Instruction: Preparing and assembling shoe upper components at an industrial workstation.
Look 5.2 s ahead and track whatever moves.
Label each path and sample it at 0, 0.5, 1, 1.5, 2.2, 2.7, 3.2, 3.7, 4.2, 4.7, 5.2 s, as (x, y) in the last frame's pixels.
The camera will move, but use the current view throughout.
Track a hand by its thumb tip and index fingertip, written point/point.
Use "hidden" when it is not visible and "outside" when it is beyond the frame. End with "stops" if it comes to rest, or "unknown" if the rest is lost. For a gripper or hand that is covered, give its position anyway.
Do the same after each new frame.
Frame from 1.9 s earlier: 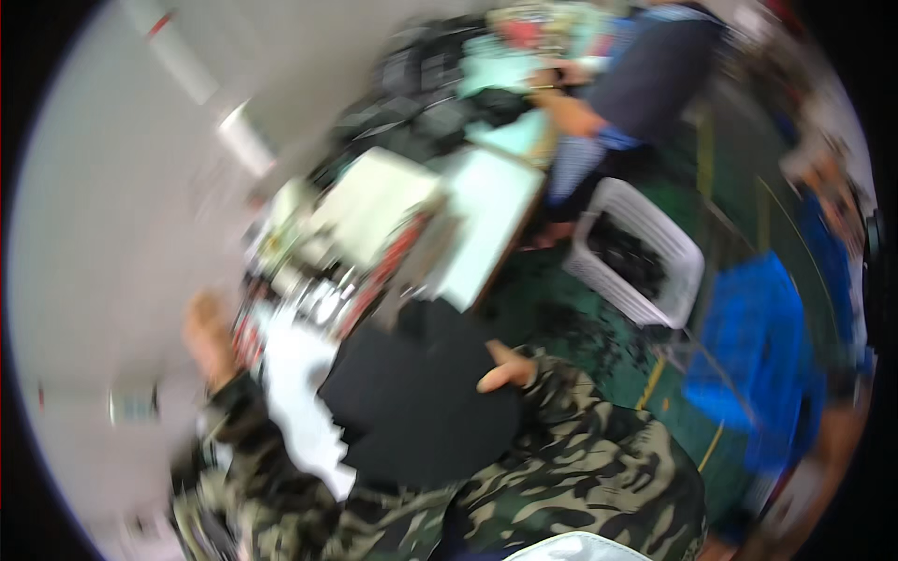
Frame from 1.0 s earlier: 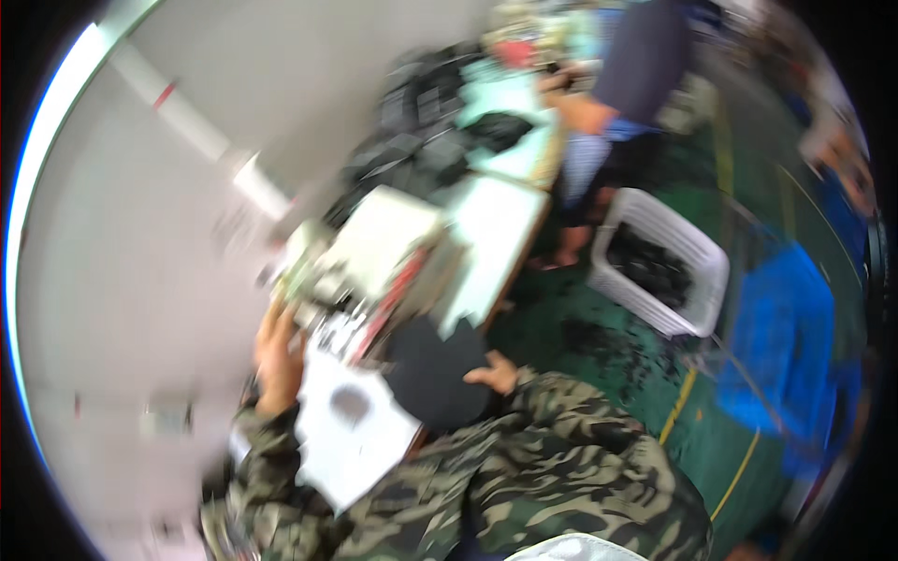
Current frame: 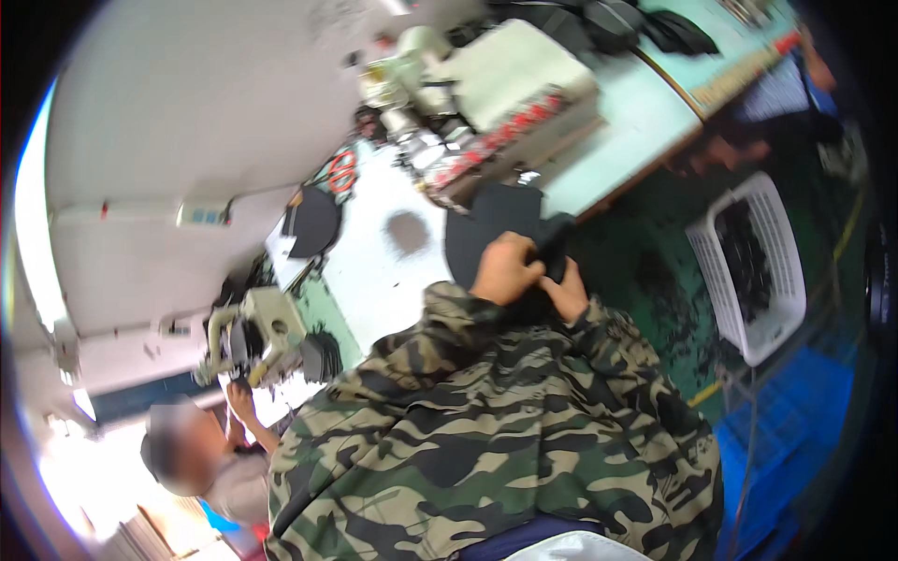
stack of black shoe upper pieces: (502, 236) (525, 255) (530, 265) (523, 275) (509, 267) (489, 247) (520, 266) (516, 257) (521, 265) (520, 261) (528, 262)
black shoe upper piece: hidden hidden hidden (495, 232) (414, 245) (403, 238) stops
thin bunch of black shoe upper pieces: hidden hidden hidden hidden hidden hidden hidden (327, 244) (349, 280) stops
left hand: (539, 262)/(530, 251) (333, 281)/(328, 280) (484, 248)/(484, 224) (501, 263)/(503, 246) (393, 222)/(387, 211) (536, 263)/(512, 255) (512, 262)/(505, 255) (287, 269)/(287, 257) (430, 271)/(431, 256) (485, 241)/(463, 222) (488, 254)/(485, 224)
right hand: (535, 278)/(556, 254) (555, 271)/(565, 247) (554, 287)/(561, 257) (544, 287)/(561, 251) (548, 285)/(580, 259) (509, 307)/(554, 250) (510, 282)/(546, 247) (539, 275)/(560, 243) (550, 284)/(564, 248) stops

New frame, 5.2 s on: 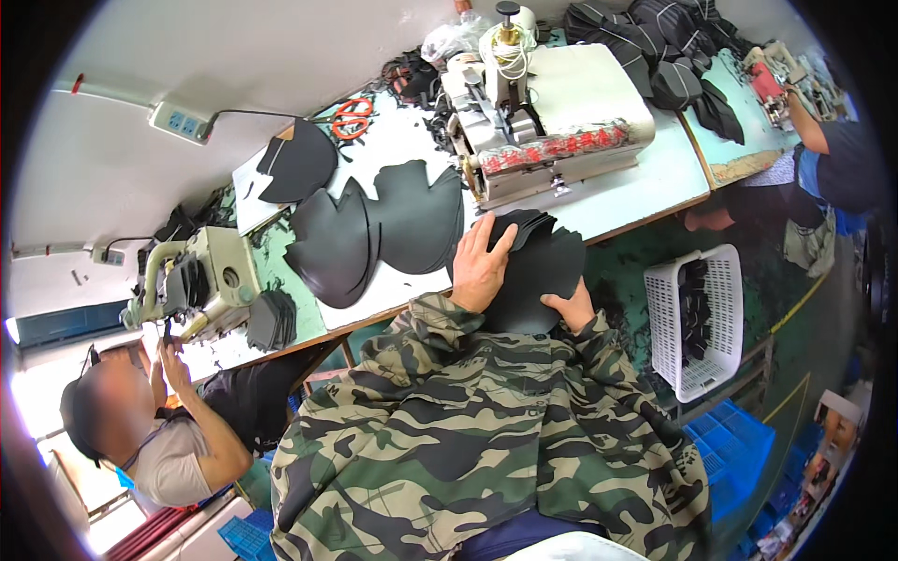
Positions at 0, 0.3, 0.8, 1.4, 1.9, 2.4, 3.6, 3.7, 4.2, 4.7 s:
stack of black shoe upper pieces: (533, 272) (534, 273) (547, 281) (518, 266) (532, 266) (534, 273) (531, 275) (529, 275) (515, 277) (520, 270)
thin bunch of black shoe upper pieces: hidden hidden (518, 263) (409, 214) (409, 214) (409, 214) (409, 214) (409, 214) hidden hidden
black shoe upper piece: hidden hidden hidden hidden hidden hidden hidden (518, 242) (399, 221) (400, 217)
left hand: (502, 255)/(512, 226) (510, 265)/(526, 237) (499, 250)/(503, 228) (483, 239)/(480, 238) (526, 250)/(518, 262) (543, 267)/(540, 255) (507, 249)/(498, 230) (519, 267)/(515, 254) (356, 192)/(347, 178) (508, 255)/(500, 261)
right hand: (544, 296)/(558, 268) (547, 299)/(562, 270) (553, 292)/(571, 270) (545, 282)/(571, 274) (533, 280)/(562, 269) (555, 276)/(554, 262) (555, 292)/(562, 277) (554, 291)/(561, 277) (556, 282)/(562, 273) (526, 284)/(532, 265)

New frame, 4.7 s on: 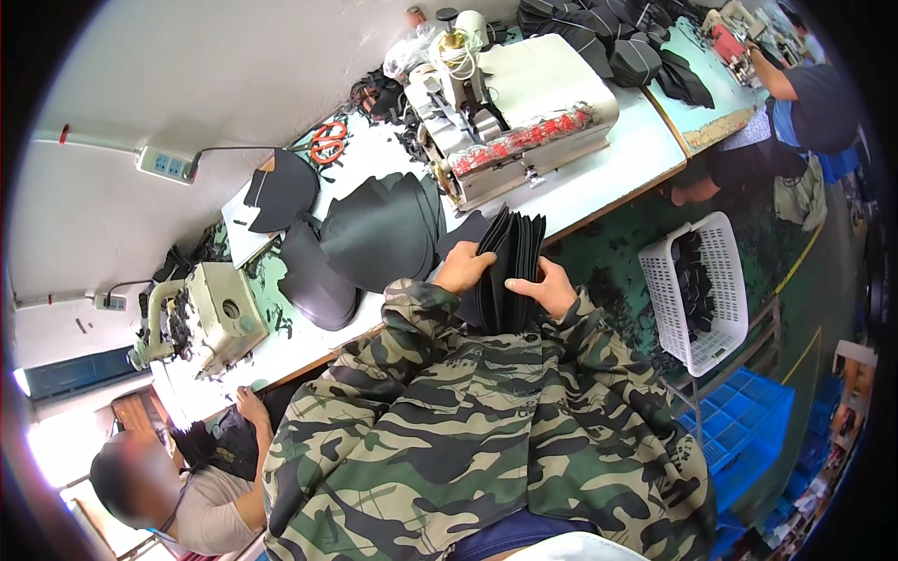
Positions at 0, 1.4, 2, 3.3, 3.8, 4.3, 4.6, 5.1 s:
left hand: (491, 256)/(485, 263) (302, 311)/(273, 304) (498, 245)/(482, 219) (372, 200)/(385, 184) (417, 213)/(417, 219) (509, 267)/(496, 271) (518, 269)/(496, 277) (511, 283)/(503, 259)
right hand: (511, 282)/(516, 263) (545, 267)/(542, 253) (538, 297)/(535, 285) (545, 268)/(522, 278) (534, 265)/(517, 269) (520, 267)/(520, 264) (518, 262)/(519, 257) (519, 272)/(520, 260)

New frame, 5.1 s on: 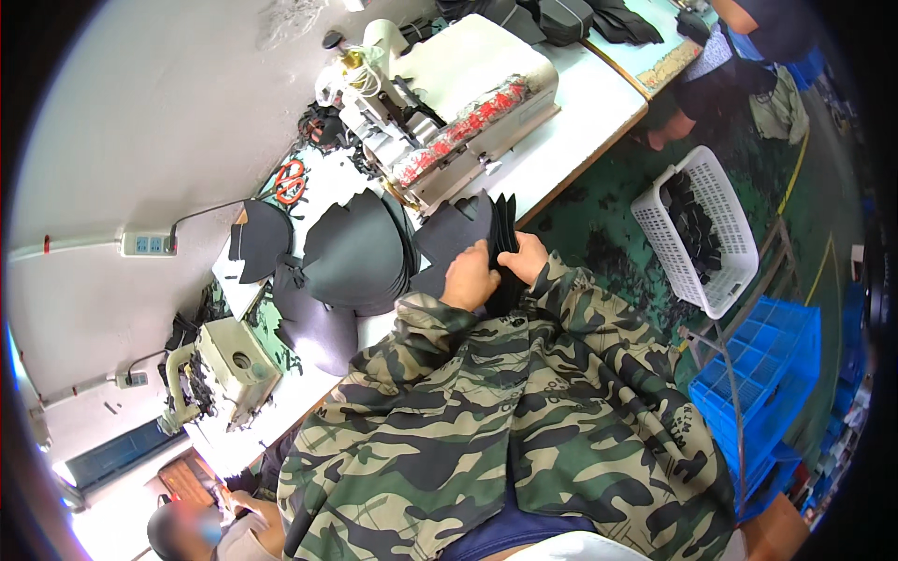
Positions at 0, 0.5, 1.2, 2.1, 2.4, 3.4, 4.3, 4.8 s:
stack of black shoe upper pieces: (494, 252) (477, 242) (387, 240) (388, 239) (425, 245) (381, 262) (379, 276) (383, 275)
bunch of black shoe upper pieces: (456, 238) (313, 300) (341, 309) (315, 310) (253, 281) hidden hidden hidden
left hand: (493, 272)/(481, 250) (297, 331)/(290, 317) (327, 327)/(314, 333) (294, 315)/(289, 305) (217, 308)/(220, 281) (380, 220)/(372, 198) (360, 237)/(361, 232) (378, 255)/(363, 222)
right hand: (501, 258)/(499, 246) (507, 242)/(499, 234) (406, 225)/(429, 216) (415, 234)/(429, 205) (425, 250)/(440, 224) (422, 247)/(450, 229) (421, 277)/(450, 252) (432, 291)/(446, 264)

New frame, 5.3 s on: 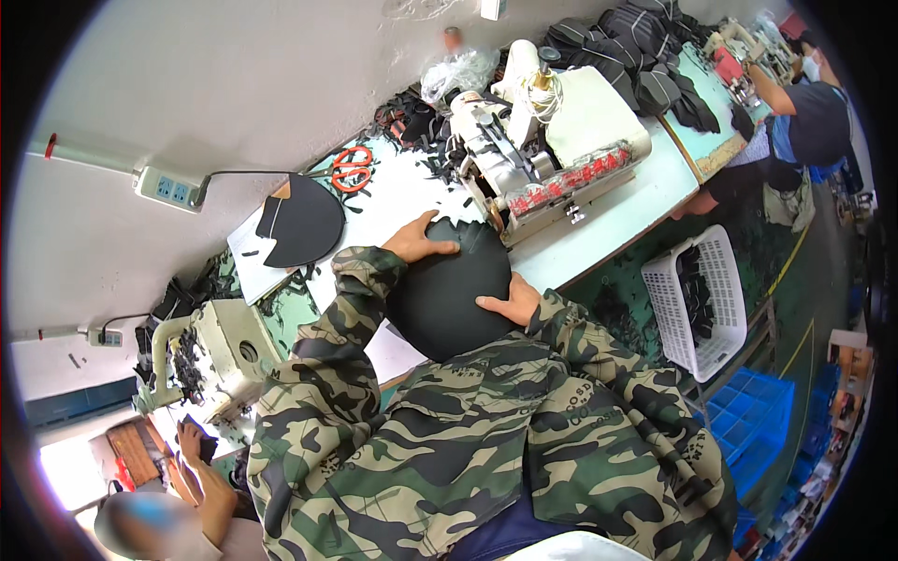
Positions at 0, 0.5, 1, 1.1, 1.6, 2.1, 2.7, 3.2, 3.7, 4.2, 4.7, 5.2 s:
stack of black shoe upper pieces: (449, 288) (450, 283) (447, 268) (447, 265) (450, 268) (450, 268) (450, 268) (450, 268) (450, 268) (450, 268) (450, 268) (429, 290)
left hand: (454, 247)/(433, 214) (371, 298)/(378, 308) (381, 255)/(377, 265) (384, 256)/(379, 261) (443, 188)/(443, 199) (450, 181)/(455, 191) (434, 187)/(442, 199) (432, 186)/(440, 199) (437, 188)/(442, 202) (439, 194)/(431, 197) (380, 241)/(355, 228) (377, 299)/(376, 305)
right hand: (480, 301)/(495, 272) (478, 299)/(481, 299) (473, 298)/(469, 299) (477, 298)/(468, 299) (561, 166)/(560, 148) (569, 168)/(564, 161) (555, 243)/(556, 243) (552, 247)/(554, 246) (554, 243)/(558, 246) (553, 245)/(559, 248) (545, 242)/(548, 239) (542, 237)/(550, 240)

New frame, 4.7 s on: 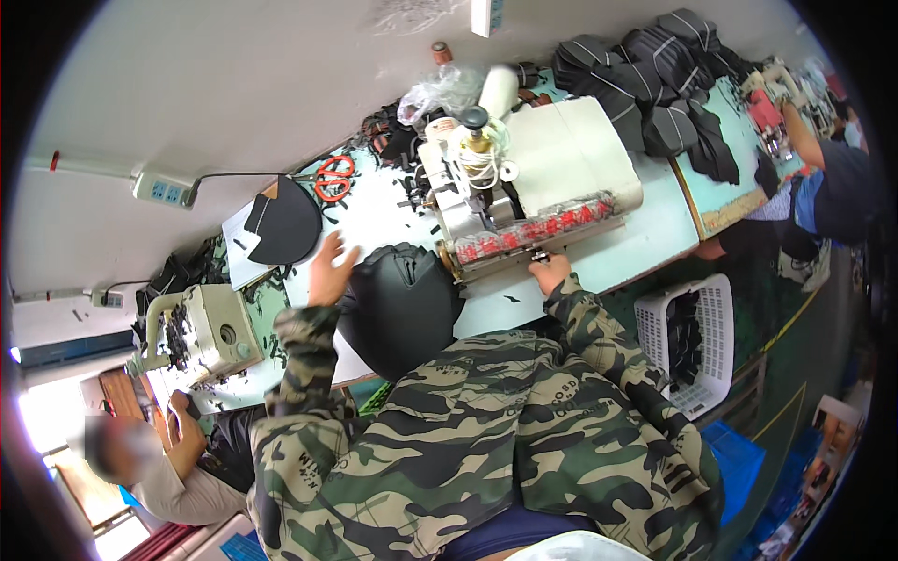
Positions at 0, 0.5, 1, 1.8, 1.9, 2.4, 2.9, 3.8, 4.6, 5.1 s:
black shoe upper piece: hidden hidden (402, 293) (393, 298) (392, 300) (395, 303) (396, 307) (479, 296) (646, 165) (581, 165)
left hand: (358, 254)/(338, 236) (353, 306)/(356, 308) (366, 277)/(348, 237) (365, 254)/(355, 245) (363, 257)/(353, 248) (367, 262)/(359, 254) (382, 274)/(376, 264) (451, 230)/(444, 241) (363, 274)/(359, 252) (377, 281)/(372, 267)
right hand: (529, 265)/(535, 261) (524, 262)/(534, 264) (550, 251)/(549, 252) (541, 248)/(538, 249) (532, 260)/(534, 261) (523, 262)/(527, 253) (525, 266)/(531, 262) (525, 300)/(519, 266) (682, 227)/(665, 203) (526, 267)/(522, 253)

